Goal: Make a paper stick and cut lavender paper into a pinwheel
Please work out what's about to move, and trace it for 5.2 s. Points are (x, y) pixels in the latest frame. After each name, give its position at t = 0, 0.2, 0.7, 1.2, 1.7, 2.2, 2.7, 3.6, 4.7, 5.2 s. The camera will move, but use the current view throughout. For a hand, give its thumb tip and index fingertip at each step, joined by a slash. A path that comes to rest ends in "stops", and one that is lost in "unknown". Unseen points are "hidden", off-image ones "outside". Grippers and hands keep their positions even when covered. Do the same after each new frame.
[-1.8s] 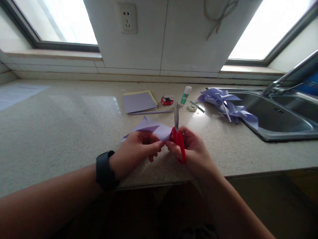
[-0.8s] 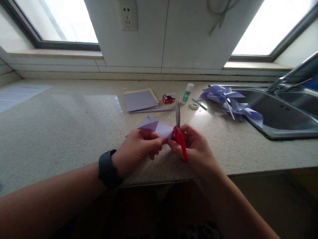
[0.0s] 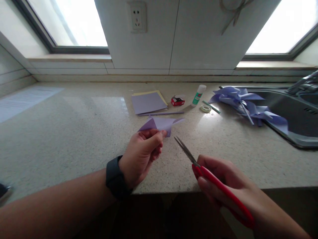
red-handled scissors: (203, 172) (199, 170) (195, 137) (194, 138) (207, 165) (200, 176) (199, 175) (200, 175) (185, 173) (185, 172)
lavender paper square with diagonal cuts: (160, 125) (160, 126) (165, 129) (165, 130) (162, 128) (161, 128) (162, 128) (162, 129) (157, 126) (157, 125)
left hand: (169, 132)/(161, 143) (169, 133)/(162, 143) (173, 138)/(167, 147) (174, 140)/(170, 149) (172, 136)/(165, 145) (170, 134)/(165, 145) (171, 134)/(165, 146) (172, 136)/(166, 145) (168, 130)/(162, 142) (168, 131)/(162, 143)
right hand: (192, 180)/(202, 186) (186, 182)/(199, 185) (174, 143)/(181, 142) (172, 147)/(181, 142) (191, 179)/(204, 179) (188, 192)/(207, 191) (187, 188)/(208, 190) (188, 181)/(207, 190) (172, 176)/(191, 189) (172, 175)/(190, 188)

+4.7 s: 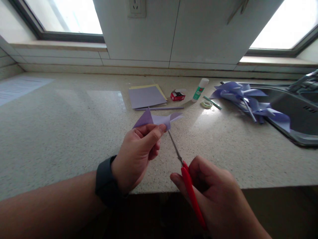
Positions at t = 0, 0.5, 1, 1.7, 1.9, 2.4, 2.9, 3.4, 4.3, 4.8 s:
red-handled scissors: (185, 173) (185, 171) (186, 173) (191, 167) (193, 166) (199, 166) (211, 173) (211, 170) stops
lavender paper square with diagonal cuts: (156, 120) (156, 120) (156, 121) (157, 122) (157, 123) (158, 123) (160, 125) stops
left hand: (168, 125)/(161, 138) (168, 126)/(161, 139) (167, 127)/(160, 141) (170, 130)/(163, 139) (170, 130)/(163, 140) (169, 130)/(163, 141) (172, 133)/(165, 144) (173, 135)/(164, 148) stops
right hand: (172, 176)/(191, 190) (172, 175)/(190, 188) (174, 177)/(193, 190) (188, 172)/(205, 186) (193, 173)/(208, 185) (192, 173)/(213, 185) (205, 190)/(220, 184) (208, 186)/(222, 183) stops

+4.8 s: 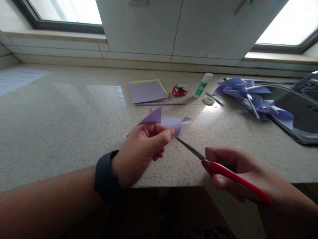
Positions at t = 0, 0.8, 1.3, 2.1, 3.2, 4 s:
red-handled scissors: (213, 166) (213, 172) (222, 153) (223, 145) hidden (233, 113)
lavender paper square with diagonal cuts: (163, 121) (165, 121) (165, 120) (170, 122) (189, 132) (189, 121)
left hand: (176, 130)/(167, 142) (176, 130)/(168, 141) (176, 131)/(172, 140) (185, 150)/(178, 138) (180, 163)/(187, 135) (187, 165)/(191, 151)
right hand: (209, 183)/(223, 178) (212, 190)/(224, 183) (224, 166)/(218, 170) (215, 145)/(214, 160) unknown

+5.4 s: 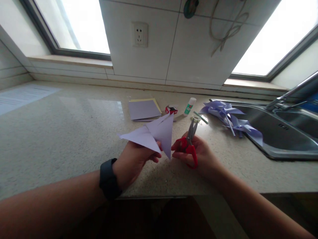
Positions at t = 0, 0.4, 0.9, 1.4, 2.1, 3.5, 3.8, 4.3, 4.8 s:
red-handled scissors: (190, 142) (183, 145) (183, 144) (182, 144) (187, 144) (188, 171) (188, 171) (187, 174) (180, 175)
lavender paper square with diagonal cuts: (153, 132) (153, 134) (152, 135) (152, 136) (150, 135) (147, 134) (147, 134) (146, 133) (144, 131)
left hand: (164, 143)/(159, 143) (163, 145)/(161, 142) (165, 153)/(164, 150) (168, 155)/(164, 154) (165, 151)/(162, 151) (161, 150)/(161, 148) (161, 150)/(162, 149) (161, 148)/(160, 147) (159, 142)/(158, 144)
right hand: (172, 155)/(178, 146) (167, 157)/(175, 149) (167, 153)/(175, 148) (167, 154)/(176, 148) (174, 147)/(182, 153) (177, 188)/(191, 184) (177, 186)/(191, 183) (174, 179)/(192, 184) (170, 175)/(186, 184)

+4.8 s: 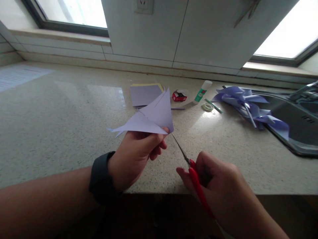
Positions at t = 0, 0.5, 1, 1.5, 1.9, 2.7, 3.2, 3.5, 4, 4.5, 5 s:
red-handled scissors: (192, 171) (191, 171) (191, 170) (191, 168) (190, 168) (190, 168) (187, 168) (187, 168) (189, 169) (211, 170) (208, 169)
lavender paper square with diagonal cuts: (150, 118) (150, 118) (150, 117) (150, 116) (150, 117) (150, 117) (148, 116) (149, 115) (148, 114) (158, 122) (160, 122)
left hand: (169, 131)/(167, 134) (169, 131)/(166, 136) (169, 131)/(165, 136) (175, 130)/(164, 135) (174, 129)/(163, 136) (174, 130)/(164, 136) (173, 130)/(162, 136) (171, 130)/(164, 136) (170, 130)/(159, 136) (172, 138)/(162, 140) (172, 138)/(162, 146)
right hand: (180, 170)/(199, 182) (179, 168)/(198, 182) (179, 168)/(199, 181) (178, 168)/(196, 180) (178, 167)/(196, 179) (178, 167)/(196, 179) (176, 166)/(195, 178) (177, 166)/(195, 177) (179, 169)/(198, 181) (199, 192)/(214, 183) (196, 190)/(212, 184)

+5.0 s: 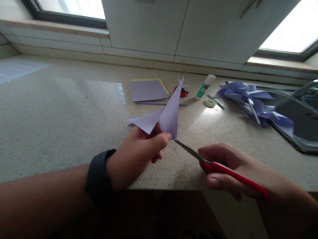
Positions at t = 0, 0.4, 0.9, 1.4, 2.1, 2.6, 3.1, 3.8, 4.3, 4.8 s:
red-handled scissors: (212, 165) (212, 165) (211, 165) (212, 169) (219, 175) (244, 162) (237, 136) (254, 136) (312, 134) (312, 134)
lavender paper square with diagonal cuts: (161, 117) (162, 117) (162, 117) (166, 120) (167, 122) (168, 120) (172, 124) (179, 128) (177, 131) (167, 132)
left hand: (175, 134)/(163, 142) (174, 134)/(164, 141) (174, 134)/(164, 141) (174, 137)/(165, 145) (175, 136)/(167, 146) (178, 148)/(177, 147) (177, 156)/(173, 147) (162, 158)/(164, 151) (167, 130)/(157, 136) (155, 125)/(155, 128)
right hand: (199, 187)/(215, 181) (201, 188)/(216, 180) (201, 186)/(216, 177) (204, 194)/(220, 179) (215, 204)/(229, 183) (223, 177)/(226, 173) (231, 142)/(239, 148) (245, 138)/(251, 149) (214, 139)/(203, 138) (205, 118)/(194, 115)

